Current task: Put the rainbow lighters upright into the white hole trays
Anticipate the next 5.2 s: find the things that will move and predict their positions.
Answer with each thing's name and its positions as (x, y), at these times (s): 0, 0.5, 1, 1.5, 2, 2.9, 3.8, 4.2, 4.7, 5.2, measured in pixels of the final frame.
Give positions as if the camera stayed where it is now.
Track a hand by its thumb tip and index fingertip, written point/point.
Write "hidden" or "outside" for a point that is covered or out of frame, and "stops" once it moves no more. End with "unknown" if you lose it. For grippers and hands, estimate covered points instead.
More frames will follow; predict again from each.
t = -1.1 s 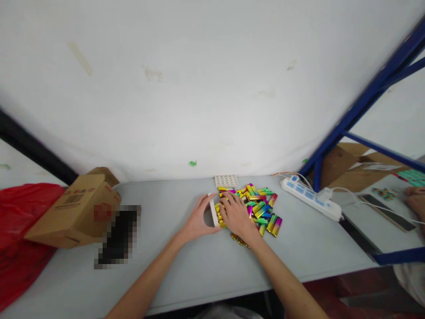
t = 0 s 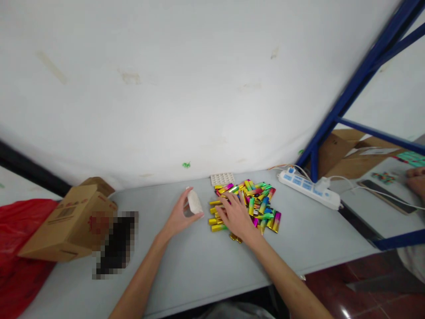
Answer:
white hole tray: (193, 203) (194, 189) (200, 185) stops
white hole tray: (222, 179) (222, 179) (222, 179) (221, 179) (212, 183) (179, 226) (205, 214) stops
magenta and gold lighter: hidden hidden hidden hidden hidden (230, 186) (216, 188) (215, 200) (218, 200) (219, 200)
left hand: (203, 211)/(193, 187) (191, 200)/(192, 195) (197, 195)/(196, 190) (200, 194)/(201, 188) (207, 197)/(200, 178) (175, 238)/(172, 218) (202, 225)/(201, 204) (201, 230)/(198, 201) (198, 230)/(195, 204) (197, 230)/(194, 211)
right hand: (217, 206)/(216, 200) (223, 188)/(220, 185) (232, 181)/(228, 182) (233, 183)/(231, 184) (229, 186)/(227, 188) (228, 189)/(226, 187) (209, 187)/(213, 194) (212, 188)/(217, 209) (210, 199)/(218, 209) (210, 198)/(218, 209)

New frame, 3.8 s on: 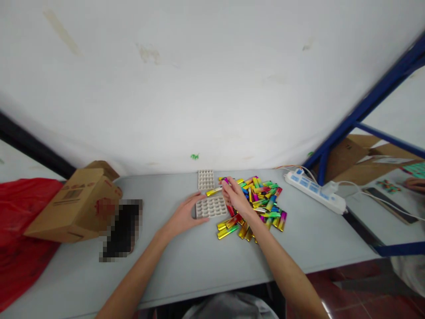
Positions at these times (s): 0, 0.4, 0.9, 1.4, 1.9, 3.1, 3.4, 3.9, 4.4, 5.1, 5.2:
magenta and gold lighter: (226, 183) (224, 195) (226, 194) (227, 195) (212, 195) (196, 198) stops
gold rainbow lighter: hidden (226, 179) (226, 179) (226, 179) (226, 179) (226, 180) (229, 174) (230, 181) (225, 187) (221, 202) (221, 202)
left hand: (207, 218)/(206, 197) (205, 223)/(204, 194) (203, 222)/(201, 197) (202, 222)/(199, 203) stops
right hand: (220, 181)/(221, 188) (222, 182)/(224, 203) (218, 193)/(225, 204) (218, 192)/(226, 204) (210, 196)/(212, 201) (227, 180)/(227, 179) (227, 175)/(226, 174) (227, 173)/(231, 185) (217, 181)/(226, 196) (209, 196)/(219, 208) (210, 197)/(219, 209)

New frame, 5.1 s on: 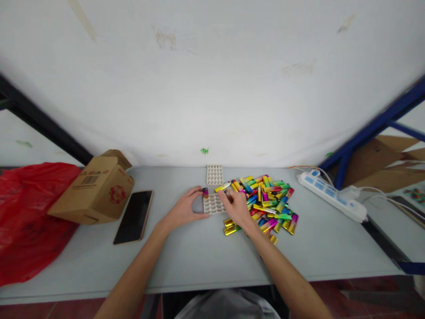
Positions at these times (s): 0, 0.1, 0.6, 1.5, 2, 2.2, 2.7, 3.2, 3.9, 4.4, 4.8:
gold rainbow lighter: (230, 198) (230, 198) (225, 194) (213, 195) (205, 194) stops
red and gold lighter: (266, 253) (266, 253) (266, 253) (266, 253) (266, 253) (266, 253) (269, 243) (265, 216) (224, 193) stops
right hand: (218, 191)/(227, 204) (218, 192)/(227, 204) (218, 193)/(218, 195) (209, 198)/(208, 197) (221, 193)/(221, 196) (237, 215)/(235, 216) (279, 254)/(267, 242) (265, 220)/(259, 212) (223, 182)/(226, 199) unknown

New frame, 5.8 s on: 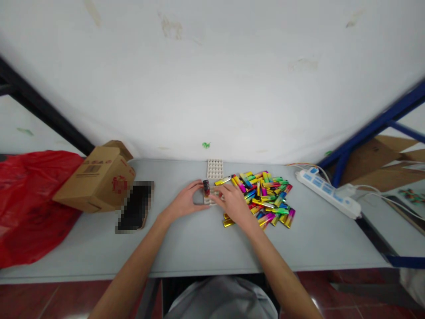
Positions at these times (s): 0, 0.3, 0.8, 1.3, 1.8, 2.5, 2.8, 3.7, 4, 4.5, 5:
red and gold lighter: hidden hidden (244, 207) (244, 179) (229, 177) hidden hidden (213, 192) (207, 193) stops
left hand: (209, 206)/(207, 189) (209, 207)/(207, 188) (209, 206)/(206, 188) (208, 205)/(205, 188) (208, 206)/(206, 188) (208, 207)/(206, 188) (207, 207)/(206, 188) (208, 207)/(207, 189) (207, 206)/(206, 188) (205, 204)/(203, 189) (201, 203)/(200, 187)
right hand: (211, 196)/(214, 195) (245, 223)/(237, 215) (241, 212)/(238, 207) (248, 185)/(251, 185) (222, 182)/(226, 176) unknown

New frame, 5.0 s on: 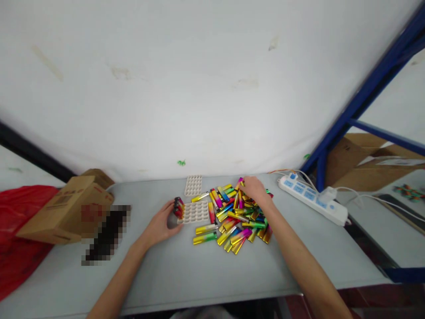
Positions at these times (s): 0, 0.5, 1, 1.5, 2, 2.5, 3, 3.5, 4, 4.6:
green and gold lighter: hidden (246, 179) (237, 183) (216, 187) (211, 199) (205, 203) (205, 203) (189, 214) (183, 217) (177, 219)
right hand: (240, 185)/(244, 184) (241, 181)/(243, 181) (239, 180)/(244, 183) (213, 188)/(217, 186) (207, 194)/(216, 211) (199, 199)/(208, 213) (201, 202)/(205, 209) (187, 214)/(195, 221) (180, 222)/(189, 220) (228, 198)/(230, 196)

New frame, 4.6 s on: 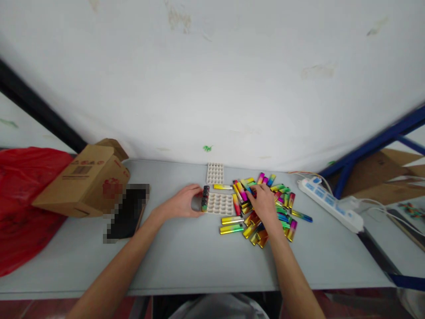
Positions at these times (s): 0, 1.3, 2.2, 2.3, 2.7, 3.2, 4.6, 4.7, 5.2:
blue and gold lighter: (251, 191) (235, 198) (238, 197) (238, 197) (230, 189) (217, 190) (213, 190) stops
shiny gold rainbow lighter: (222, 187) (222, 187) (222, 187) (222, 187) (222, 187) (222, 187) (234, 195) (235, 195) (234, 198)
right hand: (249, 190)/(249, 188) (235, 184)/(234, 205) (237, 184)/(236, 202) (237, 183)/(234, 201) (229, 190)/(226, 189) (216, 194)/(214, 189) unknown

